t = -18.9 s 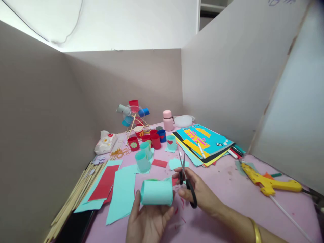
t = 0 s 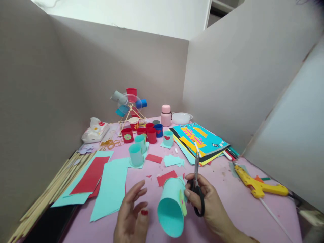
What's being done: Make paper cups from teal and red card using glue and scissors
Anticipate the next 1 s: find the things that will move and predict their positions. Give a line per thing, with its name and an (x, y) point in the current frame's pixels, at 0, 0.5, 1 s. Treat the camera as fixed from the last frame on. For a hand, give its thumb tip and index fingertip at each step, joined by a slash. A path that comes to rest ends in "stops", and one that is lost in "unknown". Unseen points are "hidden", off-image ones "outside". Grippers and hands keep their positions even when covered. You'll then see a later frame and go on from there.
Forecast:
teal paper cup with yellow-green flower: (172, 206) (169, 209) (175, 214)
black-handled scissors: (196, 182) (188, 188) (191, 187)
right hand: (184, 190)/(185, 180) (178, 194)/(178, 187) (181, 195)/(181, 188)

